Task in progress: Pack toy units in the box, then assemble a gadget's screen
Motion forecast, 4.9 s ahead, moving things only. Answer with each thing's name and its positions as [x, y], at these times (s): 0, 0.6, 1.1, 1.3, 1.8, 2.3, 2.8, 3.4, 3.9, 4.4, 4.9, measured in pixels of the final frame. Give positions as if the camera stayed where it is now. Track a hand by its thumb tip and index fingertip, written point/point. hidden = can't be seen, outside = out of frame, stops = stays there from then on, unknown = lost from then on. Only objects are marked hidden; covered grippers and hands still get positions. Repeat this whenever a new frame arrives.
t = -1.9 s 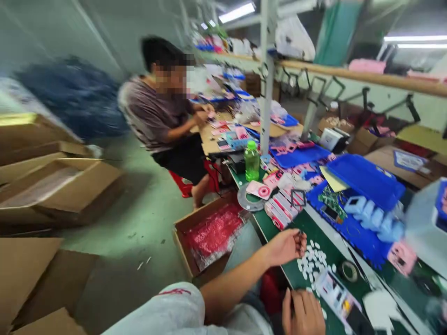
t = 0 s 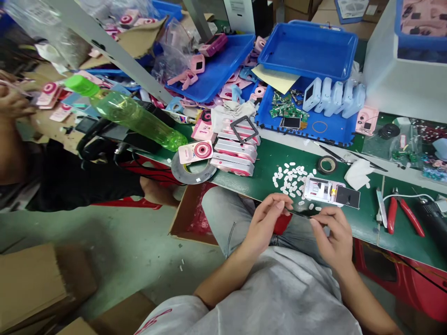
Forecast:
thin black adhesive strip: [300, 214] [306, 220] [308, 220] [314, 217] [312, 195] stops
left hand: [287, 204]/[291, 206] [300, 217]/[298, 223] [304, 224]/[302, 227] [302, 216]/[307, 215] [306, 200]/[307, 180] [305, 200]/[308, 184] [304, 200]/[307, 189] stops
right hand: [313, 220]/[308, 221] [312, 220]/[308, 226] [318, 224]/[311, 220] [324, 215]/[324, 223] [329, 199]/[321, 200] [331, 197]/[323, 200] [332, 195]/[323, 200] stops

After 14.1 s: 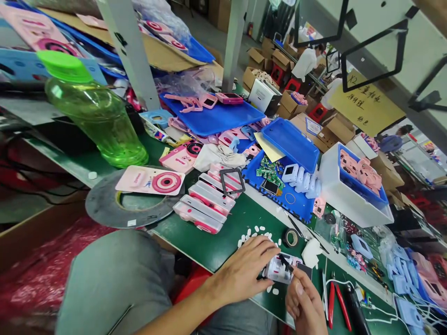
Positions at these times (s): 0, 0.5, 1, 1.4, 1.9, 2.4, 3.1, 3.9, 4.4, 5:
thin black adhesive strip: [286, 263] [286, 266] [281, 275] [276, 273] [278, 278] [279, 277] [279, 276] [276, 276] [276, 276] [279, 279]
left hand: [270, 286]/[281, 255] [273, 282]/[281, 256] [273, 285]/[280, 255] [272, 281]/[280, 255] [272, 282]/[279, 258] [273, 262]/[279, 256] [275, 271]/[280, 251] [275, 274]/[279, 251] stops
right hand: [297, 284]/[289, 271] [296, 285]/[287, 275] [289, 274]/[285, 283] [282, 272]/[285, 280] [284, 275]/[289, 286] [284, 274]/[288, 284] [285, 275]/[288, 284] [282, 276]/[284, 285] [282, 277]/[284, 287] [287, 274]/[294, 300]

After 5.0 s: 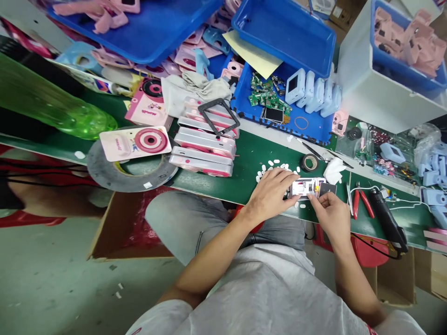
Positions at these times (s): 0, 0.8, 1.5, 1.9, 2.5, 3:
right hand: [309, 192]/[320, 207] [314, 213]/[306, 200] [301, 213]/[290, 198] [303, 211]/[295, 199] [308, 205]/[295, 198] [311, 203]/[298, 198]

